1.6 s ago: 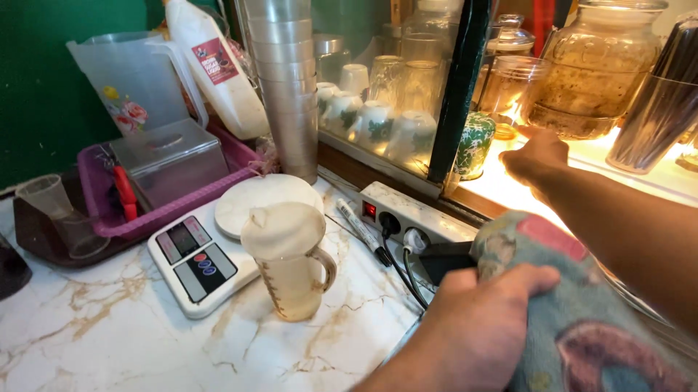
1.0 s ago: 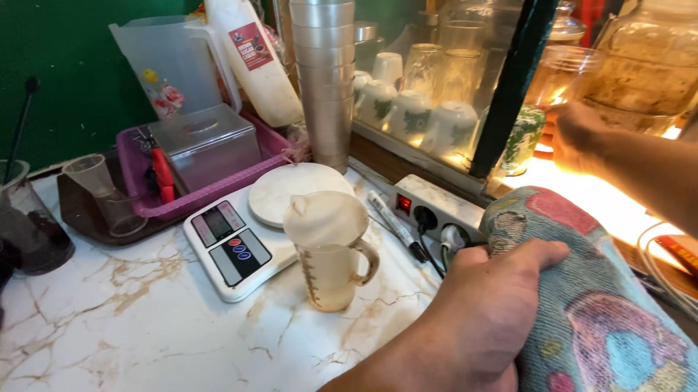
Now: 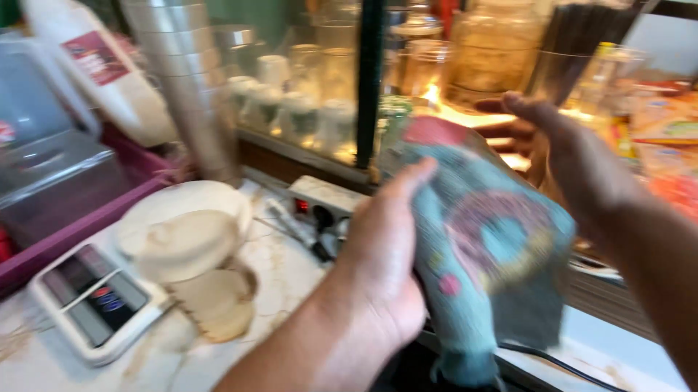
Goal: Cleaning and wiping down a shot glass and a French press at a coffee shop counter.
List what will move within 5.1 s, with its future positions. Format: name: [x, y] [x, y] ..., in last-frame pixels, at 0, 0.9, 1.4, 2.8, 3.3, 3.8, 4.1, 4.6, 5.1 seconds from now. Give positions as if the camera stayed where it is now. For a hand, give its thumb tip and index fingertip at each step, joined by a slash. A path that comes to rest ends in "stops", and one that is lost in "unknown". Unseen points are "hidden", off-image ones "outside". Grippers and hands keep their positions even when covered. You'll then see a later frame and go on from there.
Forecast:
blue patterned cloth: [485, 240] [491, 262] [482, 195] hidden hidden [475, 199] [474, 203] [505, 211] outside
glass French press carafe with black frame: hidden [388, 69] [388, 69] [388, 69] [376, 73] outside [418, 5] [499, 50] [533, 181]
French press black lid with plunger and filter: hidden [430, 16] [430, 16] hidden hidden hidden outside outside hidden
left hand: [429, 160]/[466, 166] [463, 193]/[472, 195] [471, 151]/[471, 152] unknown
right hand: [504, 102]/[469, 105] [518, 197]/[500, 180] [495, 119]/[484, 120] [343, 64]/[367, 44] [388, 155]/[403, 132] [410, 190]/[425, 164] [424, 191]/[439, 162] [460, 235]/[474, 198] [302, 266]/[331, 193]

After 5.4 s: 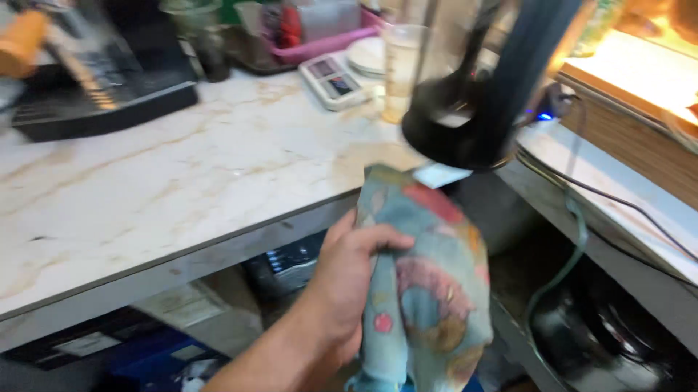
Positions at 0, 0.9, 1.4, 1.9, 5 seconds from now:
blue patterned cloth: [425, 283] outside [25, 320] [123, 180] [106, 227]
glass French press carafe with black frame: [485, 82] [6, 218] outside outside outside
French press black lid with plunger and filter: hidden outside outside outside [94, 14]
left hand: [405, 236]/[417, 210] outside outside/[0, 242] [11, 166]/outside outside
right hand: [326, 65]/[362, 25] [40, 155]/[98, 53] [49, 256]/[75, 245] [166, 111]/[164, 108] outside

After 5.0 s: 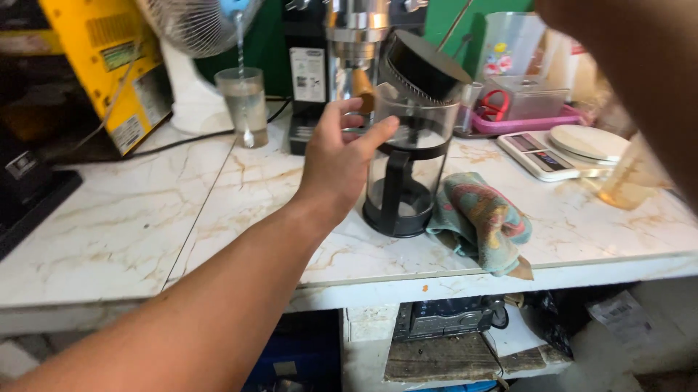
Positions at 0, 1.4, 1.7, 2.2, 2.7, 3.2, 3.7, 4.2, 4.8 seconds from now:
blue patterned cloth: [480, 221] [480, 221] [480, 221] [480, 221] [480, 221] [480, 221] [480, 221] [480, 221] [469, 211]
glass French press carafe with black frame: [407, 163] [380, 158] stops
French press black lid with plunger and filter: [425, 65] [226, 79] [185, 121] [224, 138] [273, 131] [280, 148] [273, 152] [261, 154] [258, 168]
left hand: [395, 120]/[362, 102] [151, 34]/[241, 57] [151, 74]/[202, 83] [195, 83]/[247, 119] [224, 112]/[239, 118] [304, 166]/[284, 137] [294, 159]/[286, 145] [290, 158]/[290, 162] [239, 157]/[287, 164]
right hand: outside [312, 120]/[316, 105] [287, 151]/[282, 140] [300, 149]/[300, 142] [328, 153]/[313, 149] [303, 151]/[285, 154] [311, 175]/[299, 176] [306, 198]/[296, 191] [467, 216]/[479, 190]

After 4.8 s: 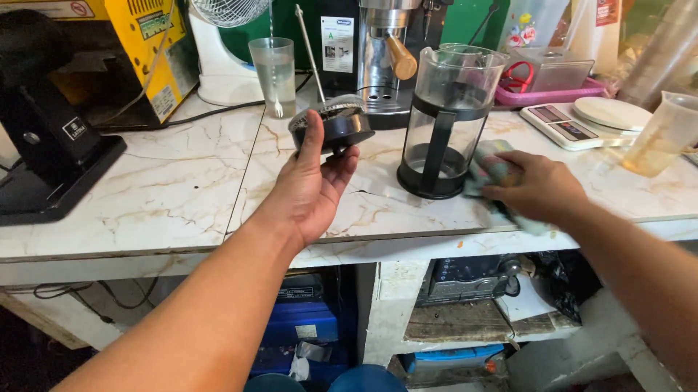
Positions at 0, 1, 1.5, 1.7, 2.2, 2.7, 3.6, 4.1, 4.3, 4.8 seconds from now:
blue patterned cloth: [499, 180] [392, 182] [408, 169] [343, 174] [342, 188] [338, 182] [353, 185] [354, 184] [361, 174] [356, 173]
French press black lid with plunger and filter: [330, 126] [330, 133] [306, 135] [289, 164] [293, 168] [289, 170] [305, 169] [312, 159] [309, 148] [312, 153]
left hand: [310, 118]/[340, 129] [313, 130]/[340, 139] [291, 134]/[312, 143] [295, 161]/[320, 166] [290, 158]/[318, 175] [286, 157]/[315, 168] [287, 150]/[309, 173] [291, 138]/[335, 173] [278, 136]/[321, 174] [330, 152]/[317, 155]
right hand: [500, 183]/[511, 159] [387, 154]/[439, 132] [418, 141]/[453, 125] [345, 145]/[383, 123] [335, 167]/[340, 161] [332, 159]/[327, 170] [342, 152]/[337, 166] [353, 145]/[342, 157] [354, 145]/[347, 158] [341, 151]/[335, 159]

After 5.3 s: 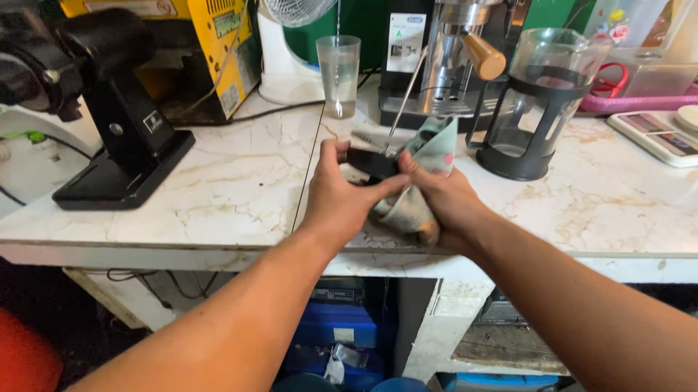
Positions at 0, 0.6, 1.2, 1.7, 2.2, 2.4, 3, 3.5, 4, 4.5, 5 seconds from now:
blue patterned cloth: [420, 183] [420, 186] [418, 188] [412, 193] [413, 198] [415, 195] [396, 208] [370, 175] [370, 174] [370, 178] [463, 165]
French press black lid with plunger and filter: [371, 161] [377, 158] [365, 154] [363, 162] [362, 158] [357, 166] [353, 178] [342, 183] [336, 174] [338, 170] [330, 165]
left hand: [397, 175]/[356, 152] [403, 188]/[361, 140] [385, 164]/[357, 147] [398, 188]/[333, 147] [392, 164]/[335, 143] [394, 181]/[328, 149] [353, 204]/[333, 150] [346, 196]/[328, 151] [340, 199]/[322, 152] [351, 193]/[324, 149] [361, 184]/[314, 150]
right hand: [407, 155]/[395, 162] [399, 160]/[387, 165] [407, 156]/[390, 179] [396, 173]/[392, 178] [404, 168]/[392, 170] [441, 148]/[395, 160] [380, 191]/[424, 165] [356, 179]/[400, 130] [351, 172]/[388, 125] [351, 176]/[387, 129] [503, 120]/[484, 121]

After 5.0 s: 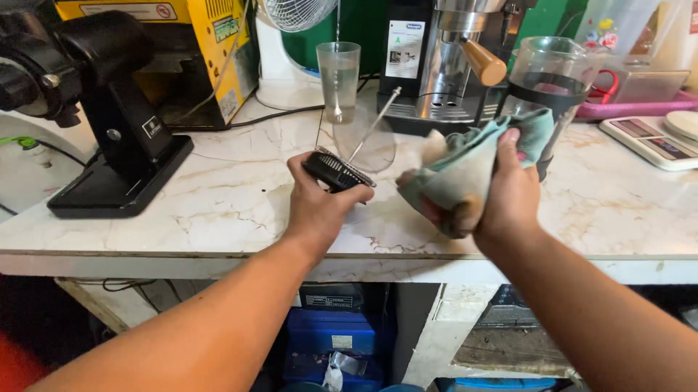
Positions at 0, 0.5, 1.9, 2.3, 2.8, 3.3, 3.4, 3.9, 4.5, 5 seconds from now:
blue patterned cloth: [469, 172] [398, 176] [428, 154] [417, 163] [421, 153] [464, 151] [463, 151] [454, 172] [445, 171] [455, 169]
French press black lid with plunger and filter: [338, 172] [355, 177] [349, 174] [353, 175] [344, 187] [350, 186] [348, 187] [356, 185] stops
left hand: [369, 191]/[322, 157] [381, 203]/[340, 167] [368, 193]/[334, 169] [376, 192]/[337, 167] [371, 203]/[334, 180] [370, 205]/[336, 176] [371, 206]/[336, 176] [380, 211]/[345, 175] [386, 213]/[345, 173] [383, 205]/[348, 173]
right hand: [508, 129]/[488, 129] [387, 146]/[379, 148] [428, 112]/[398, 129] [403, 127]/[387, 140] [430, 110]/[412, 127] [435, 114]/[448, 122] [434, 112]/[444, 116] [441, 121]/[454, 138] [446, 124]/[447, 140] [446, 129]/[446, 137]

